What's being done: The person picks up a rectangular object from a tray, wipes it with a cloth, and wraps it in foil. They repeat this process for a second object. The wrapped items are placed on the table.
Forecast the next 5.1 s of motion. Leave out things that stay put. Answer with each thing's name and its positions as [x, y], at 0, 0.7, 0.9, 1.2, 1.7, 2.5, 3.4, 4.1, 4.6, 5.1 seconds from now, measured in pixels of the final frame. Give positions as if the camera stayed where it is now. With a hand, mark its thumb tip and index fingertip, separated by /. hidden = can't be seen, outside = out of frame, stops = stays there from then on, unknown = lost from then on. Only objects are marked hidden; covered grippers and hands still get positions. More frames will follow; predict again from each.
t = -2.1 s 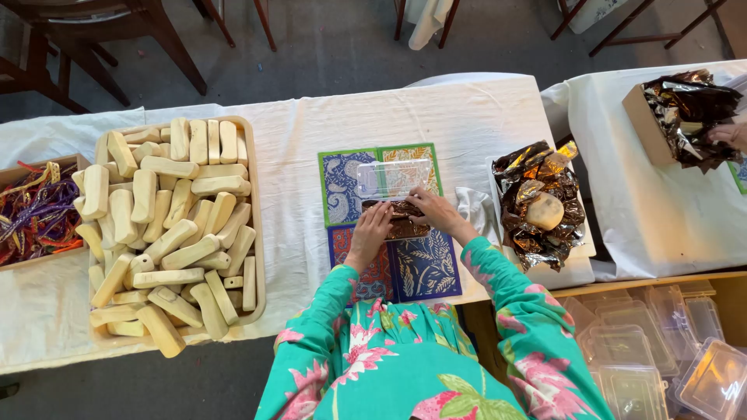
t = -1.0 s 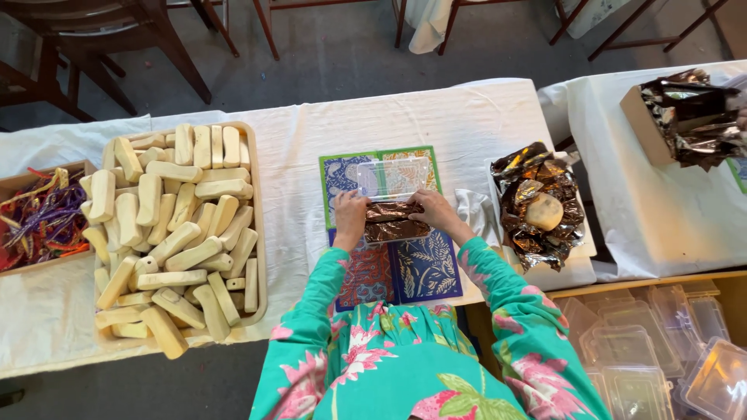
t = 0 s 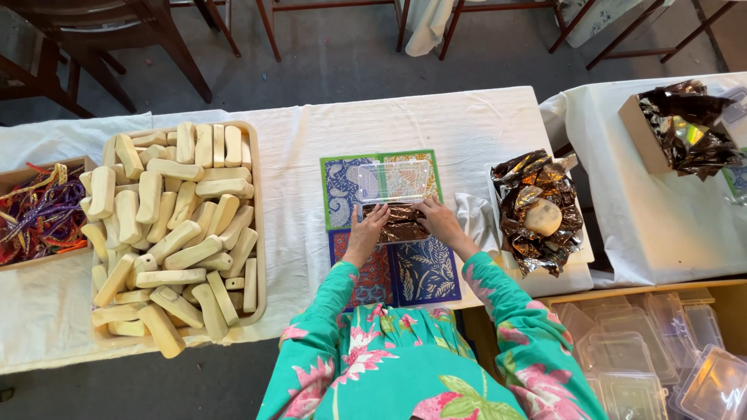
left hand: [373, 225]/[389, 207] [369, 206]/[364, 195] [358, 203]/[343, 190] [361, 200]/[355, 192] [386, 231]/[383, 207] [357, 192]/[366, 200] [372, 232]/[382, 214] [388, 255]/[388, 221] stops
right hand: [418, 220]/[413, 205] [423, 208]/[421, 201] [424, 204]/[433, 182] [424, 198]/[429, 180] [419, 233]/[418, 222] [439, 183]/[426, 192] [419, 226]/[412, 210] [412, 259]/[404, 218] [412, 256]/[404, 219] [413, 252]/[403, 219]

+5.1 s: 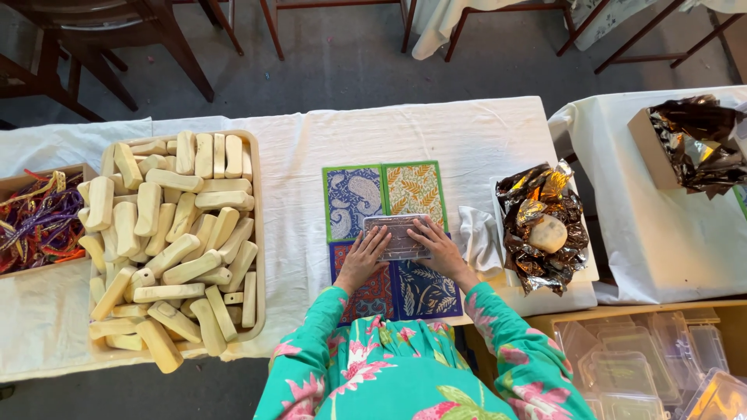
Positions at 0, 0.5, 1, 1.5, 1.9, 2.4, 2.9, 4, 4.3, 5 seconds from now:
clear plastic box with foil-wrapped bars: [397, 237] [396, 237] [389, 231] [390, 226] [393, 224] [388, 223] [401, 249] [395, 212] [373, 224] [384, 239]
white wiping cloth: [479, 237] [479, 237] [476, 221] [397, 216] [360, 211] [363, 216] [390, 224] [403, 248] [387, 239] [367, 228]
left hand: [389, 264]/[390, 232] [377, 248]/[356, 229] [368, 226]/[355, 215] [363, 222]/[362, 213] [357, 224]/[355, 211] [352, 222]/[353, 211] [390, 236]/[383, 212] [368, 238]/[360, 229] [349, 213]/[376, 212] [351, 228]/[369, 217]
right hand: [415, 263]/[406, 230] [410, 253]/[431, 216] [454, 226]/[461, 217] [407, 231]/[409, 213] [374, 233]/[383, 204] [376, 237]/[379, 210] [415, 212]/[402, 217] [416, 216]/[415, 206] [384, 245]/[403, 226] [374, 243]/[378, 206]

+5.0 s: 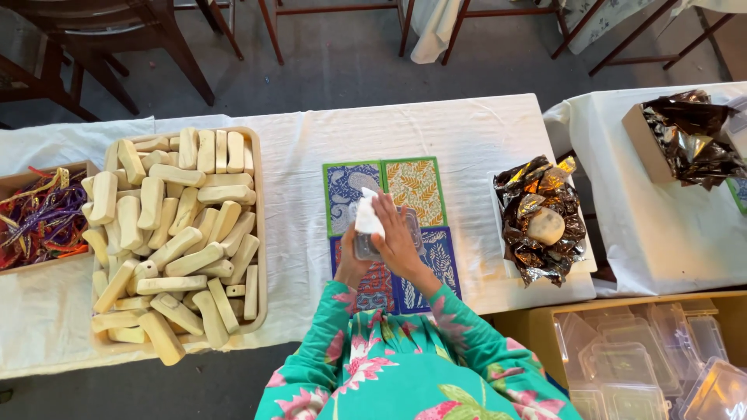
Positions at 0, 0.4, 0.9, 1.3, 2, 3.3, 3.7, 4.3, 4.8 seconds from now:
clear plastic box with foil-wrapped bars: [385, 231] [365, 229] [398, 230] [408, 239] [393, 229] [367, 207] [308, 143] [279, 113] [273, 109]
white wiping cloth: [369, 213] [400, 230] [435, 213] [432, 196] [413, 204] [464, 224] stops
left hand: [352, 220]/[370, 210] [329, 215]/[354, 205] [345, 216]/[338, 210] [367, 221]/[372, 219] [346, 221]/[358, 222] [335, 210]/[339, 208] [303, 173]/[309, 174] [312, 161]/[265, 146] [302, 159]/[274, 144]
right hand: [375, 231]/[379, 196] [395, 260]/[398, 217] [420, 233]/[423, 209] [429, 201]/[436, 199] [414, 214]/[409, 202] [399, 211]/[391, 198] [389, 208]/[385, 204] [397, 216]/[393, 214] [405, 212]/[407, 209]

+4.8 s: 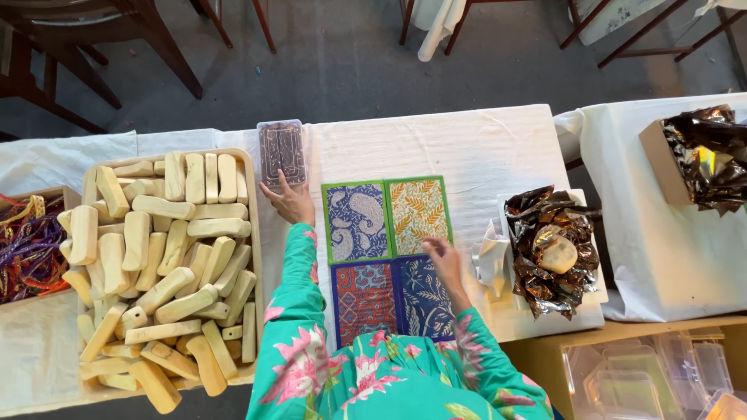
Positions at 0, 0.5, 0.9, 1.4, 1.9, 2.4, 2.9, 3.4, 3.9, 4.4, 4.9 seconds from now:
clear plastic box with foil-wrapped bars: [281, 153] [284, 225] stops
white wiping cloth: [491, 257] [491, 257] [491, 257] [491, 257] [491, 257] [491, 257] [491, 257] [491, 257] [491, 257] [502, 278] [391, 294]
pale rectangular bar: [233, 268] [233, 268] [233, 268] [233, 268] [233, 268] [230, 283] [261, 270] [402, 275] [423, 304] stops
pale rectangular bar: [219, 228] [219, 228] [219, 228] [219, 228] [219, 228] [219, 228] [219, 228] [219, 228] [212, 238] [271, 252] [395, 291]
left hand: [308, 184]/[278, 169] [351, 251]/[337, 235] [368, 310]/[364, 297] [384, 317]/[382, 303] [373, 313]/[371, 302] [234, 272]/[226, 266] [272, 250]/[258, 238] [343, 258]/[336, 245] [241, 227]/[245, 217] [278, 243]/[265, 228] [390, 275]/[378, 262]
right hand: [424, 243]/[425, 238] [468, 264]/[473, 248] [477, 274]/[476, 253] [466, 273]/[472, 253] [424, 298]/[421, 286] [406, 308]/[402, 298] [395, 305]/[390, 293] [389, 266]/[399, 241] [448, 265]/[460, 245] [487, 280]/[483, 261] [393, 290]/[398, 265]

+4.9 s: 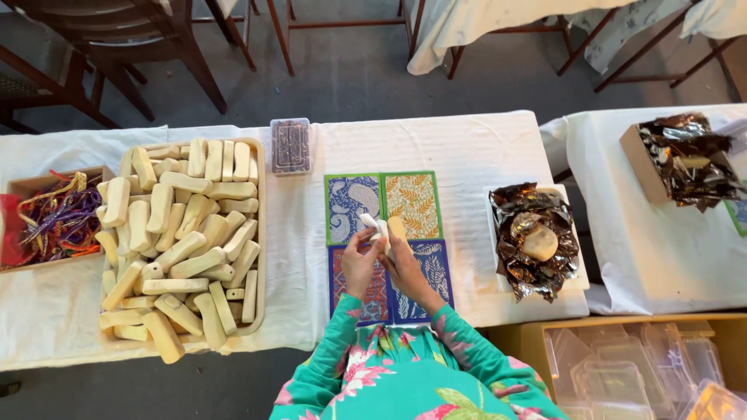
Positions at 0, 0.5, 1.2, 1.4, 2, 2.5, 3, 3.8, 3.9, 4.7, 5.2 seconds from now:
white wiping cloth: [375, 228] [416, 220] [396, 235] [416, 222] [393, 228] [405, 221] [389, 219] [402, 215] [399, 219] [422, 218] [390, 224]
pale rectangular bar: [398, 232] [398, 232] [398, 232] [398, 232] [398, 232] [398, 232] [396, 233] [394, 233] [390, 234] [415, 237] [394, 209]
pale rectangular bar: [381, 234] [406, 241] [390, 238] [388, 223] [397, 208] [398, 230] [406, 214] [373, 244] [368, 239] [365, 230] [365, 230]
left hand: [381, 239]/[372, 229] [390, 255]/[390, 244] [384, 234]/[380, 220] [375, 228]/[367, 221] [397, 242]/[361, 210] [393, 239]/[390, 223] [391, 245]/[388, 233] [371, 226]/[369, 218] [372, 228]/[366, 218] [406, 245]/[399, 225] [405, 245]/[386, 222]
right hand: [383, 252]/[388, 229] [418, 210]/[411, 216] [396, 222]/[393, 235] [435, 203]/[411, 206] [402, 212]/[393, 212] [418, 195]/[414, 211] [405, 208]/[395, 216] [389, 239]/[401, 216] [390, 247]/[397, 222] [453, 210]/[430, 212] [407, 215]/[395, 216]

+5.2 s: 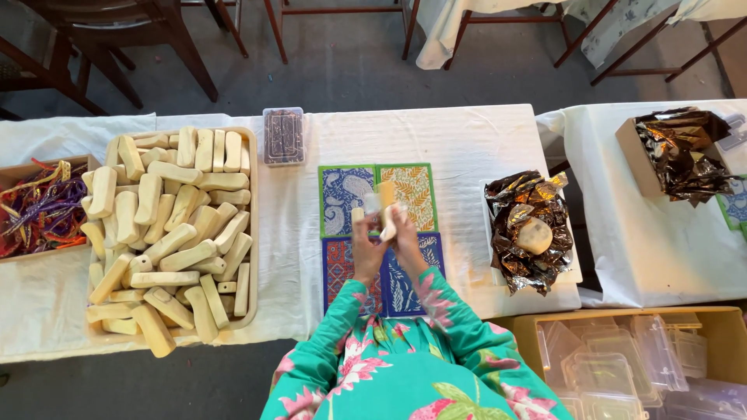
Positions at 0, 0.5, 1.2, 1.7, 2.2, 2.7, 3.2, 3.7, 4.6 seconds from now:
white wiping cloth: [383, 216] [403, 221] [378, 222] [409, 228] [396, 215] [398, 232] [404, 211] [386, 248] [470, 222]
pale rectangular bar: [386, 201] [390, 227] [387, 204] [393, 230] [408, 215] [376, 228] [407, 234] [370, 237] [343, 229]
left hand: [398, 237]/[379, 215] [382, 231]/[380, 213] [387, 237]/[381, 217] [382, 233]/[380, 216] [397, 248]/[394, 230] [379, 237]/[354, 201] [404, 255]/[399, 239] [378, 251]/[360, 209] [337, 233]/[349, 228]
right hand: [399, 208]/[388, 208] [406, 205]/[400, 210] [398, 220]/[383, 221] [414, 211]/[405, 220] [417, 209]/[397, 212] [399, 221]/[393, 222] [423, 212]/[405, 214] [382, 233]/[375, 235] [460, 243]/[469, 223]

